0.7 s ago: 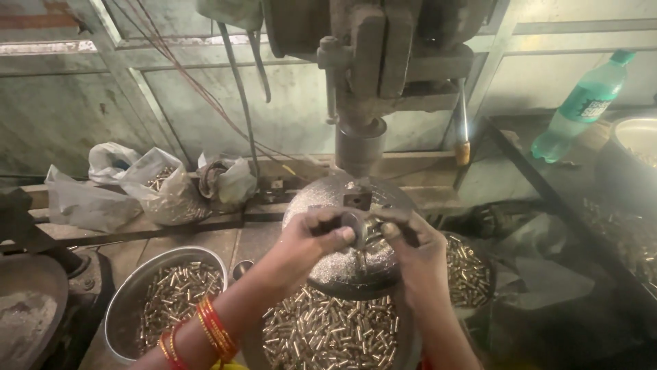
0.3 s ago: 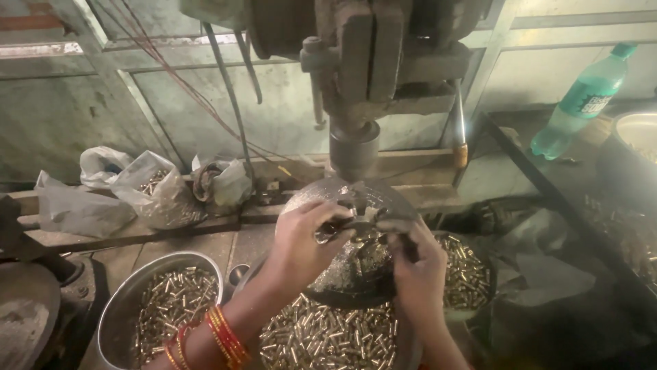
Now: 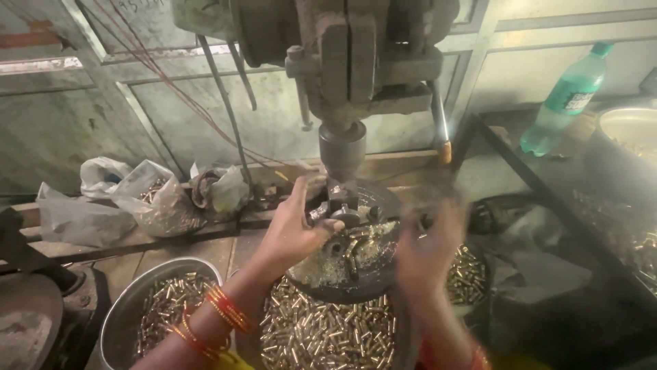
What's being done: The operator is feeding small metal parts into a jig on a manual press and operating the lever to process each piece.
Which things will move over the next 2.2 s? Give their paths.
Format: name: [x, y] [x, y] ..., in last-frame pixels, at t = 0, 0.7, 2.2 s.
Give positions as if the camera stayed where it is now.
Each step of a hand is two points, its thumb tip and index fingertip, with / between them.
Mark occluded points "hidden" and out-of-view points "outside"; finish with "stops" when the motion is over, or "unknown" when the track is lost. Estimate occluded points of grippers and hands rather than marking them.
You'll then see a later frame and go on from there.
metal press lever with orange tip: [441, 132] [451, 101] [445, 126]
left hand: [346, 223]/[321, 174] [350, 228]/[330, 181] [330, 232]/[347, 224]
right hand: [410, 206]/[416, 195] [412, 93]/[413, 94] [365, 225]/[364, 217]

